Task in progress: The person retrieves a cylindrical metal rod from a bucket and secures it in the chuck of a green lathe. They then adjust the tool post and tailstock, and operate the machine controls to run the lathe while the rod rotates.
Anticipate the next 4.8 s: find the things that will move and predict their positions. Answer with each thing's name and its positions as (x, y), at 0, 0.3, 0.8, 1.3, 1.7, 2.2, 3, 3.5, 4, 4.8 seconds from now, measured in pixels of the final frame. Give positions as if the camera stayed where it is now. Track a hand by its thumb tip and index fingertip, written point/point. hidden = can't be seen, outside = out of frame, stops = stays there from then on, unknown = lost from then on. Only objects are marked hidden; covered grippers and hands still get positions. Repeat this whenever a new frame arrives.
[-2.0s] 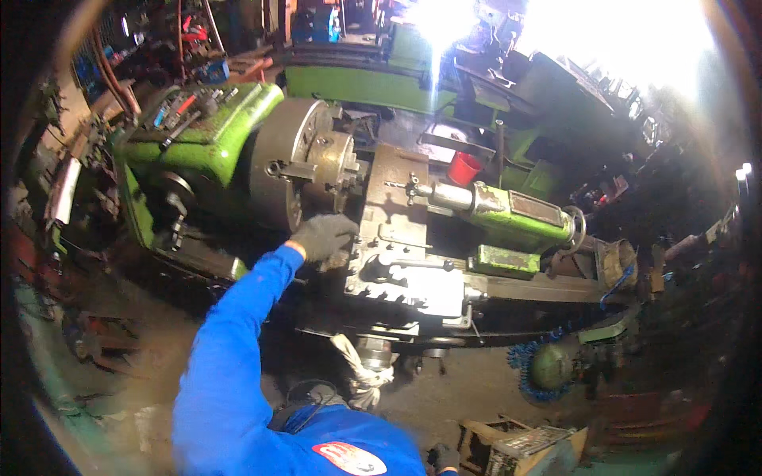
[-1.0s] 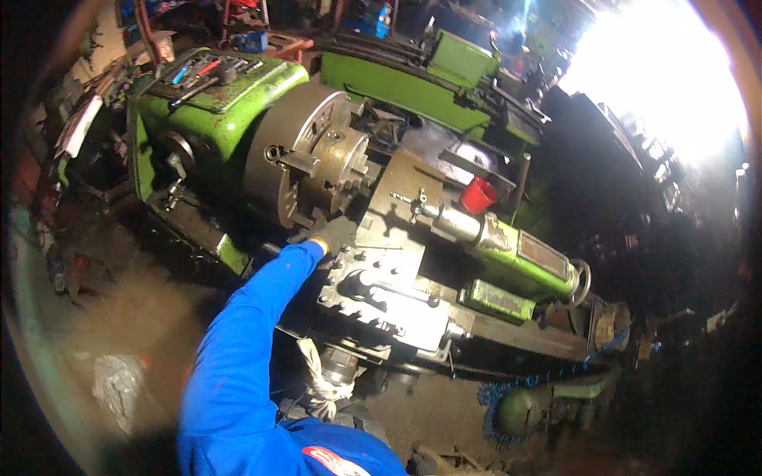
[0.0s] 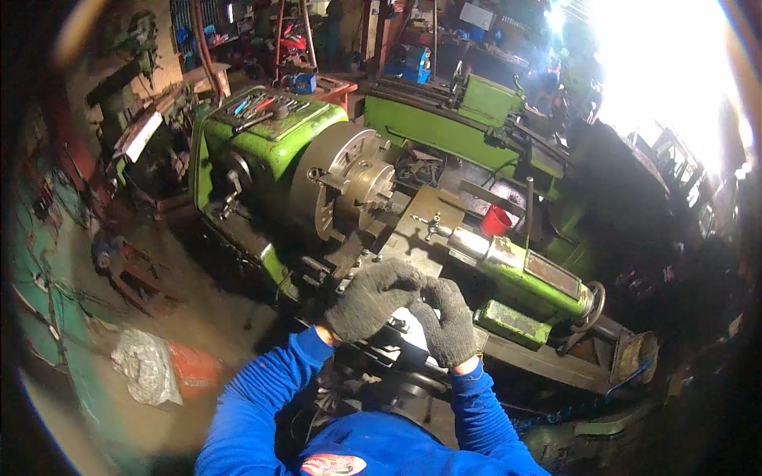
L-shaped metal hex key: (421, 294) (401, 279) hidden hidden hidden hidden (437, 199) (472, 142) (437, 277) (403, 246)
left hand: (413, 291)/(416, 278) (417, 284)/(416, 271) (406, 271)/(397, 262) (402, 266)/(395, 268) (409, 266)/(399, 273) (401, 266)/(391, 273) (400, 290)/(390, 287) (384, 291)/(383, 288) (383, 281)/(379, 279) (369, 288)/(366, 287)
right hand: (415, 305)/(425, 282) (426, 302)/(429, 283) (463, 236)/(463, 234) (446, 216)/(453, 219) (443, 228)/(458, 224) (448, 224)/(459, 219) (437, 200)/(441, 194) (455, 161)/(458, 145) (440, 256)/(434, 259) (397, 248)/(395, 251)

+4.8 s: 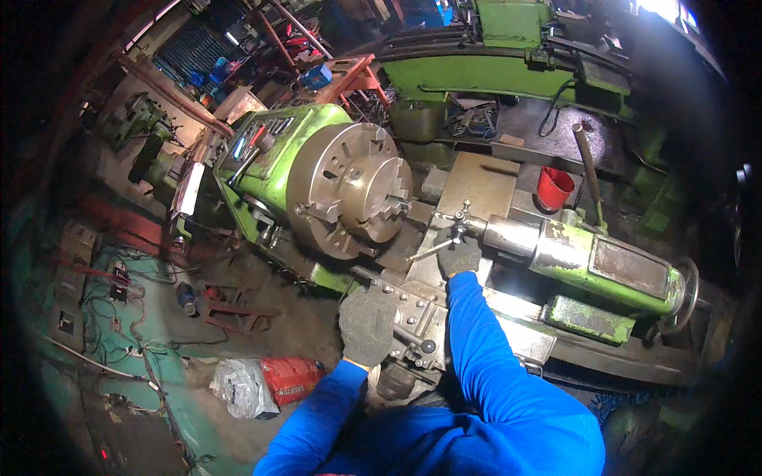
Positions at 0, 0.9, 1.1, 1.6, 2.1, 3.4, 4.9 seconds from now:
L-shaped metal hex key: (431, 250) (427, 248) (432, 247) (437, 247) (456, 262) (460, 270) hidden
left hand: (389, 314)/(387, 312) (391, 312)/(387, 308) (392, 310)/(390, 305) (394, 312)/(392, 307) (394, 311)/(392, 307) (455, 261)/(460, 265) (478, 276)/(481, 280)
right hand: (444, 235)/(447, 236) (443, 228)/(447, 235) (443, 229)/(450, 234) (443, 236)/(457, 236) (460, 248)/(463, 239) (465, 252)/(467, 248) (475, 243)/(497, 208)

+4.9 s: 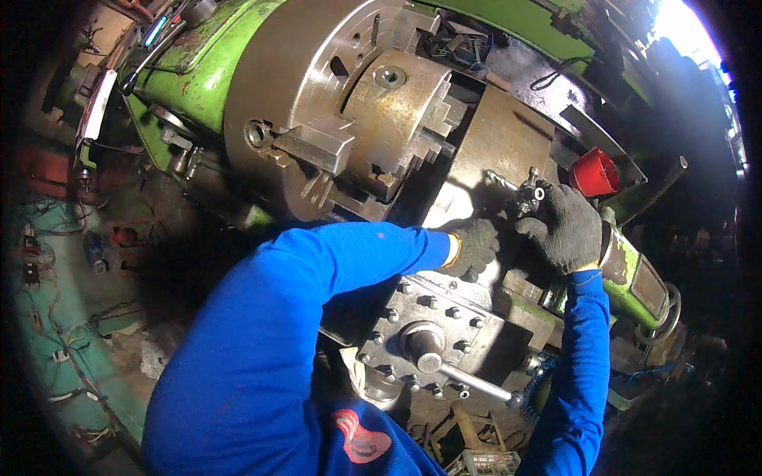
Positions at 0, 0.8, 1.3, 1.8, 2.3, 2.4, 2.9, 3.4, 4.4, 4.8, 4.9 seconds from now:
L-shaped metal hex key: hidden (499, 232) (477, 245) (484, 233) (503, 224) (509, 225) (510, 213) (518, 217) (503, 216) stops
left hand: (492, 256)/(494, 261) (458, 265)/(461, 246) (479, 252)/(477, 250) (482, 226)/(472, 233) (474, 195)/(469, 197) (462, 187)/(460, 183) (451, 187)/(463, 181) (462, 193)/(470, 186) (474, 191)/(470, 180) (466, 187)/(463, 178) (466, 189)/(467, 181)
right hand: (518, 227)/(546, 186) (544, 233)/(547, 222) (482, 233)/(481, 221) (488, 247)/(488, 239) (528, 252)/(529, 249) (540, 256)/(531, 258) (532, 245)/(533, 236) (557, 245)/(545, 240) (515, 254)/(512, 249) (516, 248)/(514, 241) (518, 248)/(518, 240)

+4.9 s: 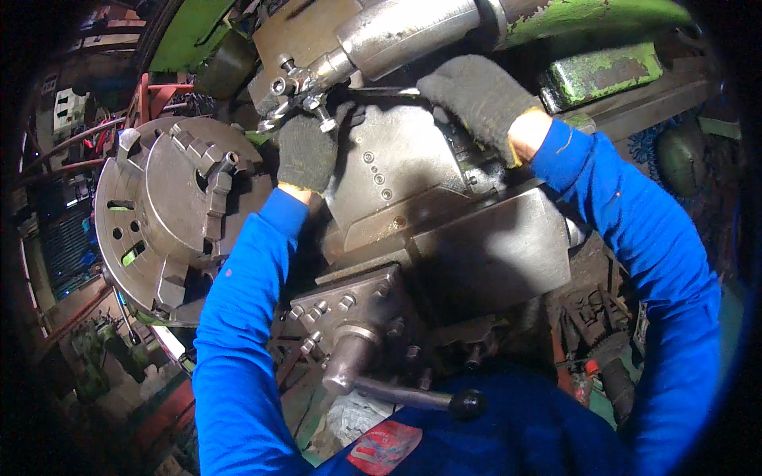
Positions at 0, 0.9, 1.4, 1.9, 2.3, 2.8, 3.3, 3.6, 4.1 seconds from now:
L-shaped metal hex key: (385, 92) (361, 92) (422, 76) (429, 75) (433, 73) (451, 61) (433, 86) (394, 100) (374, 171)
left hand: (337, 119)/(336, 109) (327, 155)/(329, 139) (127, 204)/(93, 207) (132, 191)/(96, 188) (135, 183)/(99, 182) (143, 195)/(105, 190) (140, 209)/(103, 195) (138, 217)/(114, 202) (138, 238)/(124, 227)
right hand: (438, 100)/(430, 91) (377, 106)/(412, 102) (403, 75)/(443, 73) (412, 76)/(450, 77) (411, 77)/(449, 78) (467, 93)/(453, 73) (425, 112)/(431, 112) (393, 128)/(392, 124) (346, 134)/(358, 134)

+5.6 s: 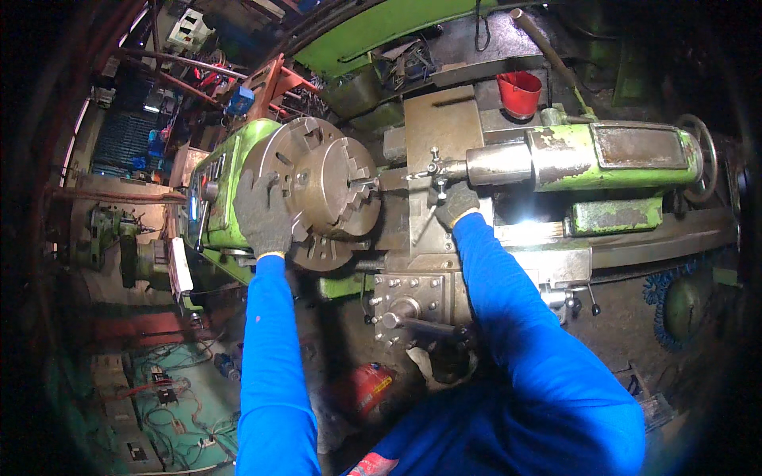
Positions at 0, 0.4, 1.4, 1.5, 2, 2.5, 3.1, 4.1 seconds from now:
L-shaped metal hex key: (424, 226) (423, 216) (453, 231) (454, 230) (445, 238) hidden hidden hidden
left hand: (275, 189)/(270, 178) (277, 193)/(272, 182) (278, 190)/(273, 180) (279, 188)/(274, 179) (278, 189)/(271, 177) (293, 174)/(279, 164) (289, 170)/(280, 152) (296, 175)/(280, 161)
right hand: (429, 200)/(447, 192) (429, 195)/(446, 195) (446, 203)/(447, 190) (447, 203)/(446, 189) (454, 205)/(449, 208) (495, 183)/(488, 171) (457, 156)/(463, 143) (443, 142)/(446, 124)

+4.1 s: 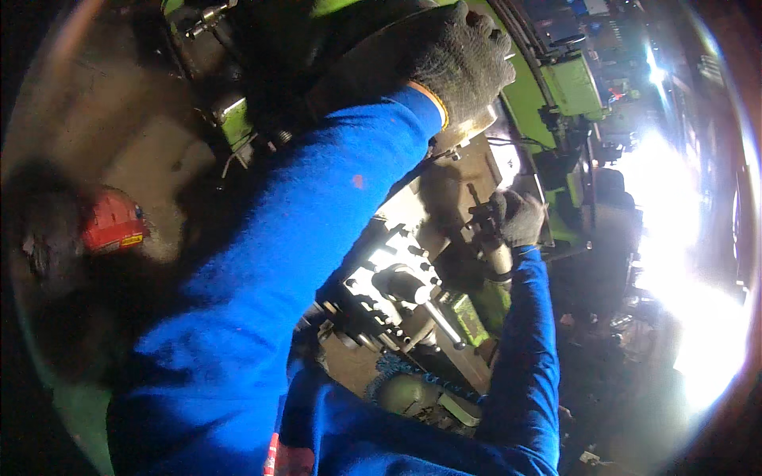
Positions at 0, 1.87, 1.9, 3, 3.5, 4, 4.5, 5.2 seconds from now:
left hand: (490, 93)/(500, 69) (480, 88)/(489, 66) (482, 90)/(492, 68) (507, 91)/(512, 69) (500, 89)/(504, 67) (493, 77)/(489, 66) (440, 62)/(452, 54) (376, 73)/(390, 59)
right hand: (495, 201)/(504, 196) (491, 195)/(493, 197) (492, 198)/(493, 198) (486, 190)/(492, 197) (490, 205)/(484, 197) (479, 194)/(479, 189) (488, 190)/(484, 195) (485, 208)/(489, 185)

